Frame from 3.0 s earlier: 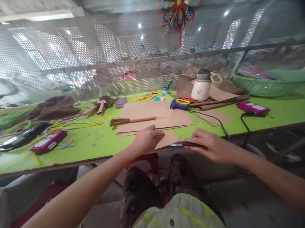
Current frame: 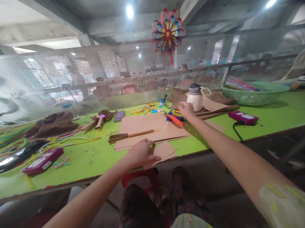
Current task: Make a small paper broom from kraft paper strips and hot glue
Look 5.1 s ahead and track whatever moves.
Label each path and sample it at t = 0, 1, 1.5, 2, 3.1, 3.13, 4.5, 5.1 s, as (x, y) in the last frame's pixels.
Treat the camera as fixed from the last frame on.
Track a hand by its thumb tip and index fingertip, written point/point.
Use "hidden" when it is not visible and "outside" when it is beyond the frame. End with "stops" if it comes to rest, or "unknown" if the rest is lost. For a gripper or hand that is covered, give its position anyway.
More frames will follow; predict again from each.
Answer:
kraft paper strip: (160, 153) (153, 126) (152, 127) (154, 130) (154, 132) stops
kraft paper piece: (168, 155) (160, 134) (180, 105) (182, 106) (184, 111) (184, 111) (189, 114) hidden
left hand: (160, 160)/(155, 148) (155, 122)/(155, 126) (151, 122)/(153, 127) (153, 125)/(155, 125) (154, 126)/(155, 128) (154, 126)/(154, 128) (156, 128)/(156, 130) (156, 129)/(155, 130)
right hand: (180, 107)/(179, 104) (163, 125)/(163, 127) (181, 97)/(178, 92) (178, 100)/(173, 98) (187, 111)/(192, 110) (187, 110)/(193, 110) (195, 114)/(196, 115) (207, 124)/(207, 126)

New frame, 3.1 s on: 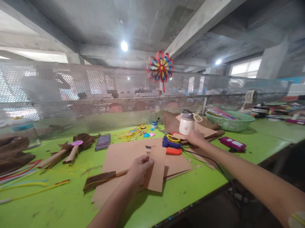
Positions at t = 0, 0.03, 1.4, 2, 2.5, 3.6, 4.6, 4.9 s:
kraft paper strip: (157, 168) (157, 169) (156, 170) (155, 171) (156, 169) (149, 149) (152, 151) (150, 156)
kraft paper piece: (181, 136) (181, 137) (189, 141) hidden hidden hidden hidden hidden
left hand: (158, 160)/(157, 162) (158, 160)/(156, 162) (159, 161)/(158, 163) (159, 163)/(157, 164) (158, 161)/(158, 161) (143, 155)/(139, 153) (137, 149)/(136, 155) (143, 152)/(145, 157)
right hand: (184, 136)/(189, 135) (184, 136)/(189, 135) (195, 141)/(196, 142) (209, 153)/(208, 155) (202, 148)/(201, 149) (158, 153)/(156, 150) (160, 151)/(162, 154) (158, 155)/(159, 158)

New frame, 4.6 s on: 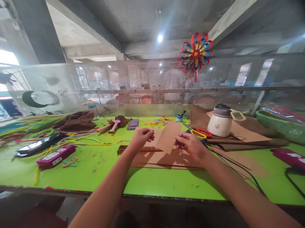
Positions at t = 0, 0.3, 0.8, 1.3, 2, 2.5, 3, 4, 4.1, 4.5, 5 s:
kraft paper strip: (169, 137) (166, 140) (166, 140) (167, 163) (172, 141) (166, 155) (158, 158) (159, 164) stops
small paper broom: (142, 149) (142, 149) (142, 149) (142, 149) (145, 151) (149, 150) (152, 144) (149, 154) (149, 153) (149, 152) (151, 157)
left hand: (155, 132)/(154, 136) (159, 134)/(161, 140) (163, 142)/(163, 140) (162, 156)/(166, 154) (144, 152)/(147, 152) (142, 151)/(146, 153) (143, 146)/(146, 148) (145, 155)/(144, 157) (145, 155)/(145, 157) (144, 154)/(145, 158) (150, 157)/(154, 155)
right hand: (176, 137)/(178, 141) (173, 140)/(174, 144) (173, 141)/(174, 145) (173, 163)/(169, 158) (177, 146)/(177, 142) (172, 155)/(170, 152) (165, 161)/(161, 165) (170, 152)/(171, 153) (170, 153)/(170, 154) (177, 148)/(175, 151) (182, 156)/(185, 158)

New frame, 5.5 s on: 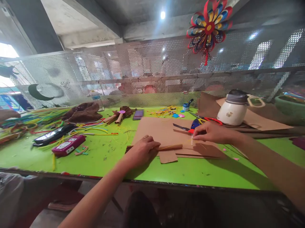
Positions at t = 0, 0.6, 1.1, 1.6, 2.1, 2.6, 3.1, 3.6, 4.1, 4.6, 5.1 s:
kraft paper strip: (167, 154) (167, 154) (165, 156) (164, 154) (163, 148) (162, 145) (165, 146) (164, 148) stops
left hand: (158, 149)/(161, 147) (156, 148)/(159, 147) (156, 149)/(158, 150) (156, 150)/(156, 153) (156, 149)/(156, 153) (156, 149)/(157, 150) (160, 148)/(161, 147) (160, 149)/(161, 149) (158, 150)/(159, 151) (161, 151)/(161, 150) (164, 150)/(162, 150)
right hand: (194, 139)/(195, 141) (197, 139)/(198, 143) (178, 159)/(178, 161) (175, 156)/(176, 159) (172, 146)/(170, 148) (171, 142)/(172, 145) (171, 142)/(171, 144) (169, 146)/(168, 150) (168, 148)/(166, 149) (165, 150)/(169, 152) (166, 150)/(168, 151)

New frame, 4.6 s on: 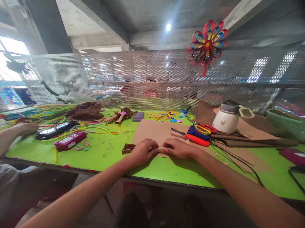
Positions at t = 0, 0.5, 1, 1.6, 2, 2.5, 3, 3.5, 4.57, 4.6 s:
kraft paper strip: (161, 150) (161, 150) (161, 148) (161, 147) (161, 145) (161, 144) (161, 141) (162, 142) (166, 142) (166, 141)
small paper broom: (155, 150) (155, 150) (156, 148) (157, 147) (156, 145) (155, 144) (156, 141) (157, 141) (161, 141) (161, 140)
left hand: (158, 151)/(158, 151) (161, 151)/(159, 151) (159, 147)/(157, 152) (158, 147)/(156, 150) (157, 147)/(157, 144) (155, 143)/(154, 147) (156, 141)/(155, 142) (158, 144)/(155, 144) (162, 141)/(159, 142) (162, 141)/(159, 141)
right hand: (162, 150)/(165, 153) (163, 151)/(164, 152) (162, 149)/(165, 152) (166, 145)/(165, 147) (166, 147)/(165, 147) (166, 146)/(166, 146) (166, 144)/(166, 143) (167, 141)/(169, 147) (170, 144)/(174, 145) (170, 144)/(174, 145)

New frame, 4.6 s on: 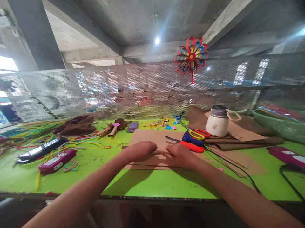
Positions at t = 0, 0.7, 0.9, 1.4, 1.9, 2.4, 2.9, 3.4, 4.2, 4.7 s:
kraft paper strip: (161, 152) (158, 139) (158, 137) (157, 136) (160, 137) (159, 138) (158, 139) (164, 140) stops
small paper broom: (156, 152) (150, 133) (149, 129) (149, 127) (150, 131) (151, 131) (153, 131) (162, 133) (163, 135) (163, 136)
left hand: (157, 153)/(154, 153) (164, 137)/(164, 142) (165, 134)/(164, 138) (160, 135)/(163, 133) (162, 139)/(162, 135) (162, 140)/(163, 136) (161, 137)/(162, 138) (168, 142)/(169, 143) (170, 144)/(169, 148) (169, 145)/(168, 149)
right hand: (166, 155)/(169, 156) (166, 146)/(164, 145) (165, 145)/(161, 141) (164, 148)/(162, 140) (168, 142)/(166, 142) (167, 140)/(167, 144) (165, 146)/(166, 139) (168, 152)/(163, 143) (168, 153)/(164, 146) (167, 153)/(164, 147)

